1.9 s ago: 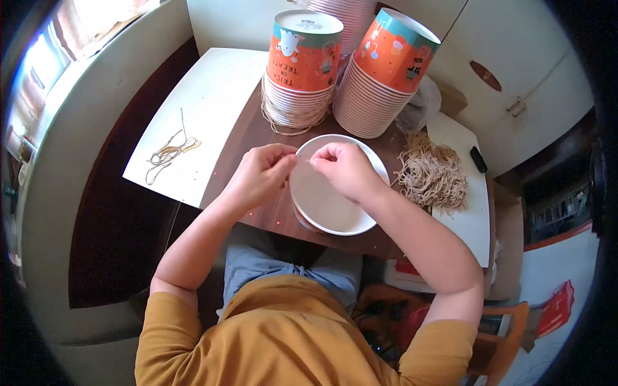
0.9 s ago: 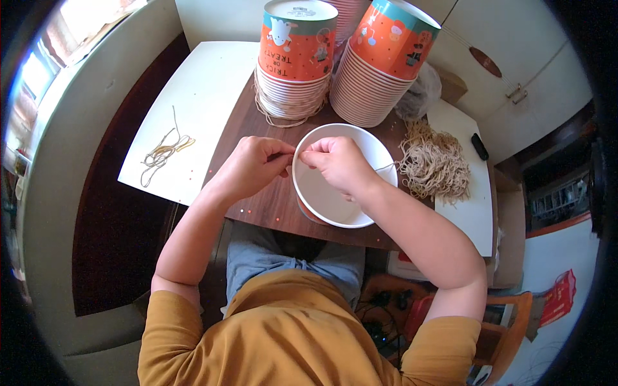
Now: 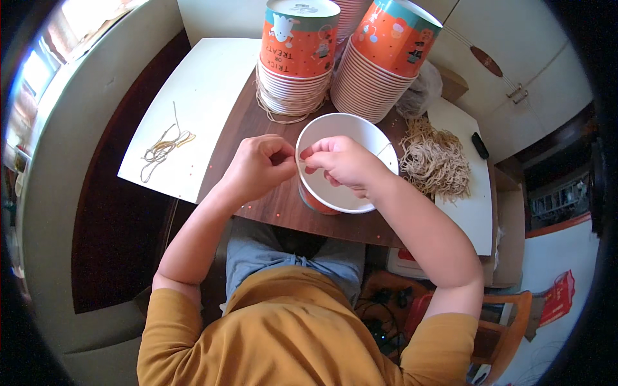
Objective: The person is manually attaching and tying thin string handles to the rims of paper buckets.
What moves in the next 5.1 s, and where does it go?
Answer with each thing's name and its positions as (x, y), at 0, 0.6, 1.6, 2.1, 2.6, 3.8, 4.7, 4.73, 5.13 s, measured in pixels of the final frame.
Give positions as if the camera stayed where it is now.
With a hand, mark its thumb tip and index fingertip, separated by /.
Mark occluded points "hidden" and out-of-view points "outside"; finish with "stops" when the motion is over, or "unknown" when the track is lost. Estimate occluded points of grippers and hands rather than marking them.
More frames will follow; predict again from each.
orange paper bucket with white interior: (343, 168) (335, 151) (332, 158) (331, 158) (311, 152) (259, 146) (258, 145) (257, 145) (262, 144)
thin beige string handle: (381, 152) (310, 180) (307, 202) (303, 228) (293, 227) (274, 223) (267, 218) stops
left hand: (291, 162)/(288, 158) (290, 163)/(295, 171) (295, 221)/(303, 207) (288, 215)/(295, 204) (290, 212)/(286, 204) (267, 203)/(263, 199) stops
right hand: (302, 163)/(302, 162) (325, 195)/(334, 190) (290, 236)/(297, 229) (316, 213)/(309, 202) (306, 207)/(308, 203) (291, 197)/(284, 196) (284, 198)/(287, 193) (284, 198)/(287, 193) (274, 197)/(271, 197)

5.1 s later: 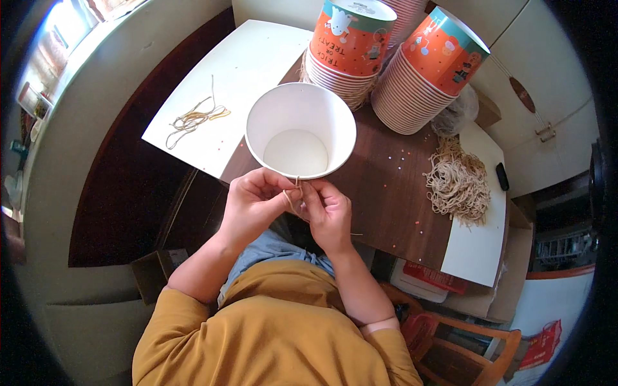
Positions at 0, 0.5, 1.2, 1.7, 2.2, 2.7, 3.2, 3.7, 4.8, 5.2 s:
orange paper bucket with white interior: (300, 132) (296, 136) (285, 135) (296, 136) (286, 129) (323, 132) (317, 132) (318, 132) (308, 141) (313, 140)
thin beige string handle: (292, 203) (285, 203) (294, 212) (296, 191) (286, 217) (289, 197) (284, 189) (283, 199) (293, 187) (299, 192)
left hand: (298, 193)/(291, 189) (286, 198)/(281, 191) (284, 202)/(286, 191) (290, 208)/(295, 197) (284, 200)/(283, 197) (287, 182)/(287, 179) (288, 179)/(286, 177) (284, 184)/(277, 186) (285, 170)/(289, 174) (292, 181)/(295, 182)
right hand: (302, 186)/(298, 186) (291, 200)/(284, 191) (301, 189)/(287, 191) (304, 187)/(294, 187) (303, 181)/(297, 186) (315, 191)/(328, 178) (295, 183)/(301, 171) (297, 176)/(301, 172) (348, 177)/(347, 177) (318, 195)/(324, 182)

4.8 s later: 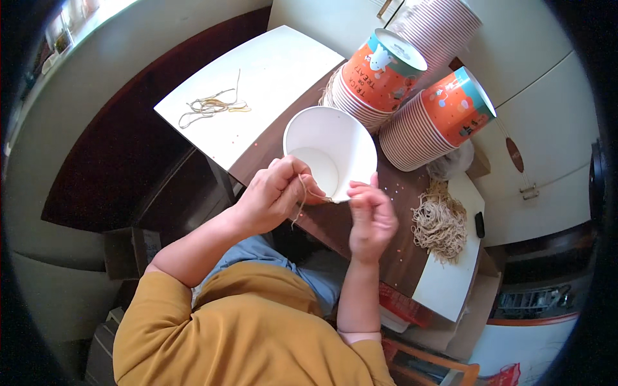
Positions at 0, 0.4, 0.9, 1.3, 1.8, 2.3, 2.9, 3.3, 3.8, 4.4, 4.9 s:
orange paper bucket with white interior: (328, 156) (333, 157) (364, 191) (377, 199) (376, 196) (381, 195) (402, 208) stops
thin beige string handle: (304, 195) (308, 201) (335, 165) (360, 199) (408, 229) (398, 235) (391, 223) (397, 223) (381, 215) (376, 233) (376, 233)
left hand: (306, 178)/(306, 183) (311, 189)/(310, 191) (262, 92)/(273, 97) (365, 98)/(368, 109) (405, 243)/(402, 231) (398, 243)/(392, 237) (419, 184)/(407, 187) (396, 184)/(390, 183) (382, 203)/(388, 194) (358, 163)/(365, 151) (371, 200)/(373, 190)
right hand: (359, 196)/(357, 197) (327, 207)/(336, 196) (394, 237)/(396, 225) (413, 238)/(415, 217) (410, 233)/(414, 229) (414, 226)/(416, 227) (431, 176)/(394, 187) (429, 170)/(409, 181) (418, 174)/(407, 173) (407, 185)/(400, 179) (382, 235)/(371, 226)

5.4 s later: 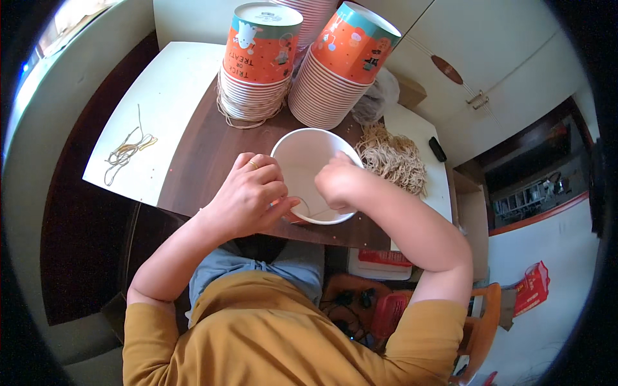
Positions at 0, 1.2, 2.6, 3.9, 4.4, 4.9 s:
thin beige string handle: (312, 211) (329, 177) (301, 154) (280, 159) (313, 192) (312, 191)
left hand: (294, 204)/(281, 196) (309, 195)/(308, 167) (301, 150)/(295, 169) (257, 154)/(257, 152) (262, 160)/(264, 153) (265, 159)/(266, 152)
right hand: (344, 202)/(338, 197) (335, 177)/(332, 168) (292, 162)/(287, 147) (287, 158)/(289, 161) (283, 154)/(285, 159) (281, 153)/(283, 158)

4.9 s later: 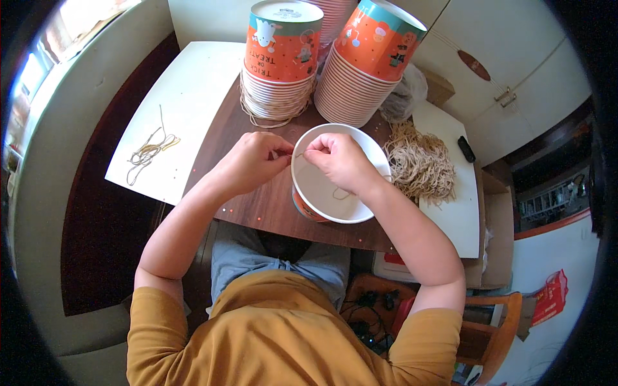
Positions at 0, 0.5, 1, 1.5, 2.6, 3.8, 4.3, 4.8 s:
orange paper bucket with white interior: (338, 176) (338, 176) (340, 176) (338, 176) (328, 194) (313, 188) (293, 173) (264, 162)
thin beige string handle: (337, 195) (336, 195) (336, 195) (332, 191) (294, 187) (309, 180) (270, 173) (255, 160)
right hand: (306, 153)/(309, 158) (305, 155)/(308, 160) (298, 157)/(300, 162) (300, 167)/(304, 156) (298, 178)/(300, 173) (297, 234)/(299, 228) (291, 234)/(293, 229) (280, 216)/(272, 214)

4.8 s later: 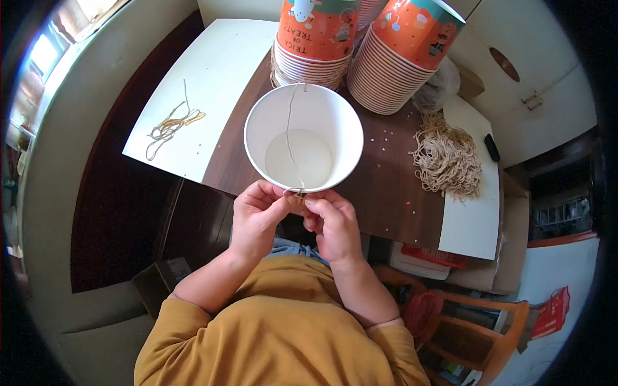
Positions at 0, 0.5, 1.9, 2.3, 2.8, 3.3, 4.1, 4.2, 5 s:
orange paper bucket with white interior: (303, 139) (292, 134) (292, 134) (283, 138) (269, 136) (272, 128) (270, 138) (276, 139) (274, 61)
thin beige string handle: (288, 138) (279, 134) (291, 136) (274, 138) (261, 139) (259, 134) (259, 139) (258, 140) (297, 74)
left hand: (289, 196)/(286, 193) (283, 192)/(277, 189) (278, 198)/(280, 192) (283, 202)/(284, 193) (279, 200)/(277, 195) (273, 196)/(270, 193) (247, 174)/(242, 182) (246, 172)/(241, 181) (200, 102)/(235, 90)
right hand: (310, 198)/(302, 196) (297, 190)/(296, 188) (299, 194)/(292, 188) (299, 195)/(290, 191) (296, 183)/(285, 184) (294, 175)/(289, 178) (273, 192)/(280, 187) (275, 192)/(282, 188) (352, 110)/(329, 74)

